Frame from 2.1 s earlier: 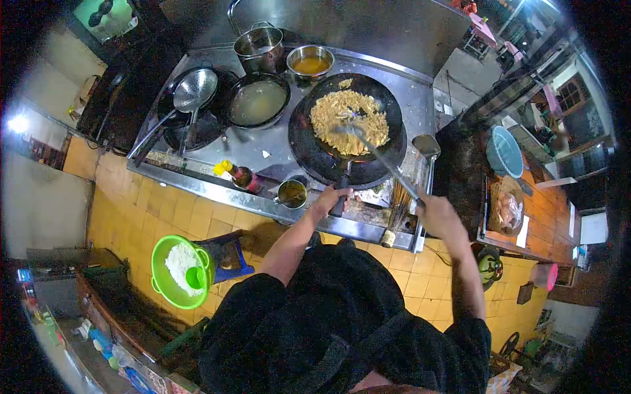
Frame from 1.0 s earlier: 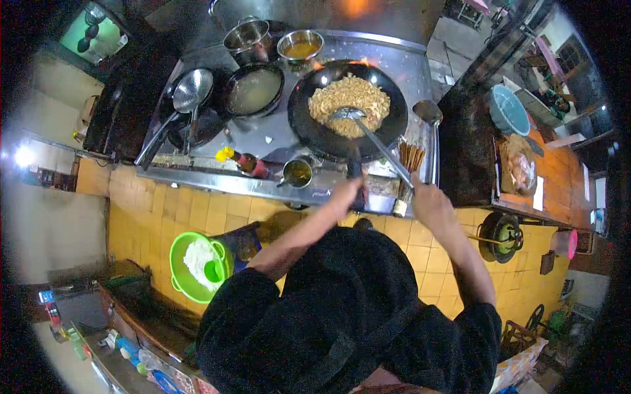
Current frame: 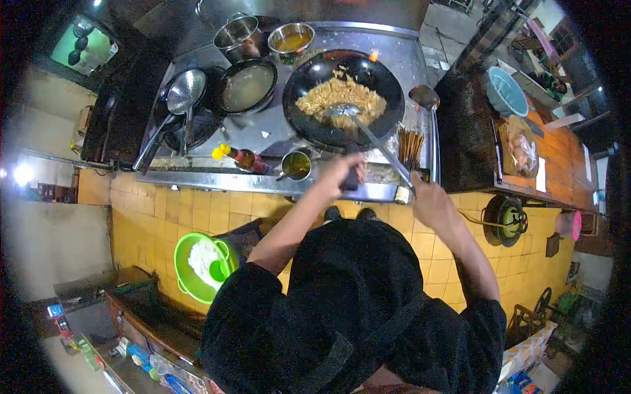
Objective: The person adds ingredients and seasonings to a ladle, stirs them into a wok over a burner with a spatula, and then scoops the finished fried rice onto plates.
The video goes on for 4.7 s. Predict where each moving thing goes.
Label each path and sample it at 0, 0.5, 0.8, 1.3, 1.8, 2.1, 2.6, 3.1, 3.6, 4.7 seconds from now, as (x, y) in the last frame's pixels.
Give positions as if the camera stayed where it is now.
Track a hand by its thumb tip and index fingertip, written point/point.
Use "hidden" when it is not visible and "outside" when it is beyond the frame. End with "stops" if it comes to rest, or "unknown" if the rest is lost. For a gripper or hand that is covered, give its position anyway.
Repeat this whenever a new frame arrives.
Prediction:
black wok with fried rice: (344, 101) (343, 99) (344, 98) (345, 84) stops
long-handled steel ladle: (377, 144) (376, 132) (394, 117) (393, 105) (376, 129) (398, 151) (498, 272) (501, 336) (494, 361) outside
left hand: (362, 154)/(360, 166) (358, 159)/(359, 168) (360, 165)/(362, 168) (346, 172)/(344, 174) (349, 204)/(349, 200) (383, 203)/(384, 209) (478, 290)/(474, 290) (482, 344)/(484, 339) (500, 349)/(498, 347) (486, 383)/(482, 383)
right hand: (420, 196)/(417, 175) (416, 186)/(414, 162) (428, 184)/(431, 156) (402, 160)/(407, 141) (384, 170)/(382, 176) (408, 204)/(405, 198) (461, 316)/(460, 308) (436, 392)/(431, 392) outside outside

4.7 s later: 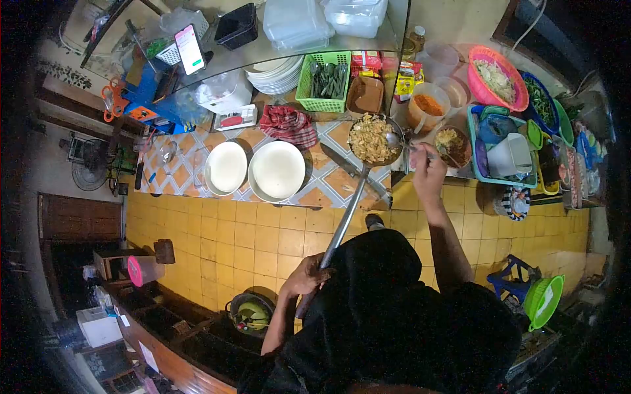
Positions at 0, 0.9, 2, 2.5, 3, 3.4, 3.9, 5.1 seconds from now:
long-handled steel ladle: (349, 212) (329, 220) (333, 257) (391, 351) outside outside outside outside
small steel tablespoon: (404, 144) (445, 315) (374, 149) hidden hidden hidden hidden hidden
left hand: (331, 272)/(333, 259) (332, 272)/(329, 269) (373, 281)/(371, 285) (430, 339)/(431, 340) (452, 391)/(452, 386) (493, 381)/(493, 375) (479, 385)/(479, 378) outside
right hand: (419, 149)/(416, 146) (565, 232)/(534, 240) (380, 169)/(380, 165) (390, 283)/(383, 277) (470, 378)/(466, 381) outside outside outside

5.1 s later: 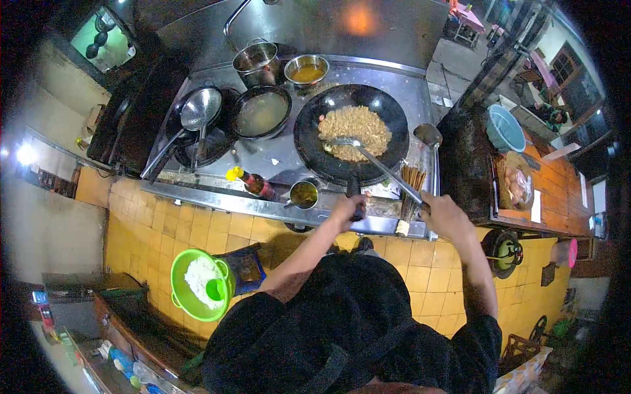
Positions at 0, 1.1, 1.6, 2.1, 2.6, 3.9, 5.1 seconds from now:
black wok with fried rice: (352, 134) (352, 133) (353, 135) (352, 119) (352, 117) (354, 138) (353, 120)
long-handled steel ladle: (385, 170) (382, 178) (389, 164) (376, 147) (383, 144) (389, 160) (367, 156)
left hand: (364, 203)/(366, 208) (361, 204)/(360, 213) (373, 227)/(372, 237) (359, 190)/(359, 191) (356, 192)/(354, 192) (375, 223)/(374, 231) (356, 188)/(355, 189)
right hand: (424, 219)/(423, 200) (417, 232)/(418, 217) (428, 219)/(428, 199) (399, 192)/(401, 171) (408, 190)/(411, 173) (426, 215)/(430, 193) (387, 203)/(395, 195)

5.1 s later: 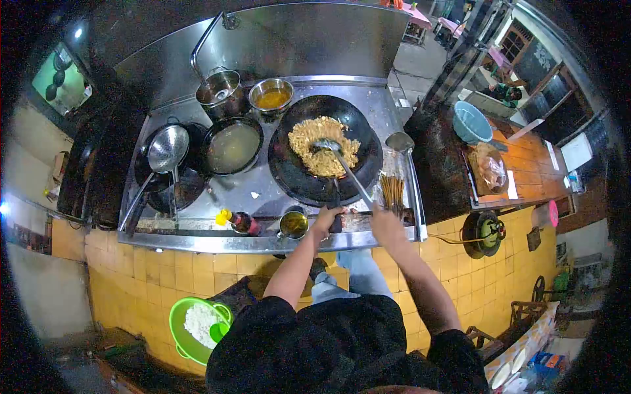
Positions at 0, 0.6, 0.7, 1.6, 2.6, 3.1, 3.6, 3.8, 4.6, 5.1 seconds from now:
black wok with fried rice: (324, 140) (331, 154) (336, 157) (328, 139) (336, 159) stops
long-handled steel ladle: (351, 176) (366, 188) (370, 192) (368, 161) (429, 239) (496, 338) (507, 355) (510, 361) (501, 389) outside
left hand: (344, 208)/(343, 210) (357, 229)/(361, 236) (370, 241)/(371, 246) (347, 215)/(340, 218) (409, 274)/(409, 278) (478, 356)/(474, 356) (499, 355)/(497, 354) (507, 358)/(505, 356) (510, 374)/(506, 375) (508, 378)/(502, 380)
right hand: (379, 218)/(384, 208) (405, 225)/(406, 213) (409, 228)/(408, 214) (392, 200)/(391, 186) (435, 289)/(429, 274) (465, 361)/(470, 357) outside outside outside outside

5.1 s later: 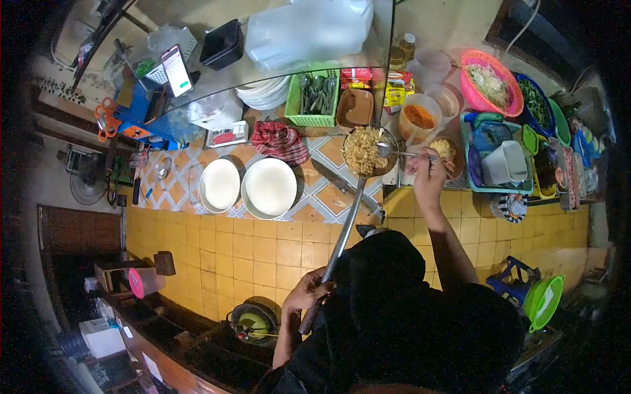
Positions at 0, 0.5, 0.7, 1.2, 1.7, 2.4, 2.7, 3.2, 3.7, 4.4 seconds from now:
long-handled steel ladle: (347, 225) (363, 222) (364, 223) (359, 226) (353, 225) (337, 236) (327, 248) (343, 262) (388, 313) outside
small steel tablespoon: (400, 154) (424, 154) (430, 151) (422, 150) (469, 187) (515, 363) (481, 305) (369, 163) (366, 150) (366, 150)
left hand: (336, 285)/(339, 270) (341, 284)/(346, 270) (346, 286)/(348, 275) (345, 288)/(343, 279) (343, 285)/(341, 277) (339, 293)/(334, 290) (336, 294)/(332, 296) (377, 297)/(372, 299) (426, 301)/(426, 301) (484, 365)/(479, 362)
right hand: (422, 154)/(418, 151) (444, 160)/(439, 156) (450, 158)/(445, 155) (447, 153)/(442, 150) (529, 165)/(519, 164) (577, 300)/(556, 310) (567, 236)/(552, 244) (379, 170)/(378, 168) (398, 267)/(393, 264) (471, 375)/(468, 376)

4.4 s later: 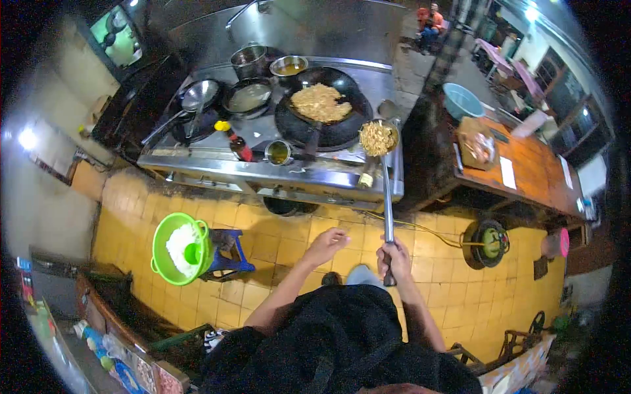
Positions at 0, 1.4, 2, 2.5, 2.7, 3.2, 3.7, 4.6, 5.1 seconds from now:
black wok with fried rice: (321, 98) (324, 100) (432, 189) (467, 292) (485, 305) (521, 316) (538, 320) (542, 343) (538, 347)
long-handled steel ladle: (386, 197) (352, 131) (430, 247) (432, 319) (457, 328) (514, 327) (541, 330) (554, 345) (533, 365)
left hand: (350, 240)/(348, 238) (290, 165)/(287, 165) (343, 202)/(345, 198) (419, 263)/(418, 260) (453, 272)/(453, 270) (511, 281)/(509, 278) (539, 287)/(538, 286) (561, 303)/(558, 303) (554, 311)/(553, 309)
right hand: (386, 246)/(384, 240) (357, 184)/(365, 169) (379, 289)/(400, 287) (406, 324)/(410, 323) (436, 329)/(437, 331) (506, 322)/(503, 325) (538, 324)/(535, 326) (562, 328)/(556, 334) (540, 348)/(533, 355)

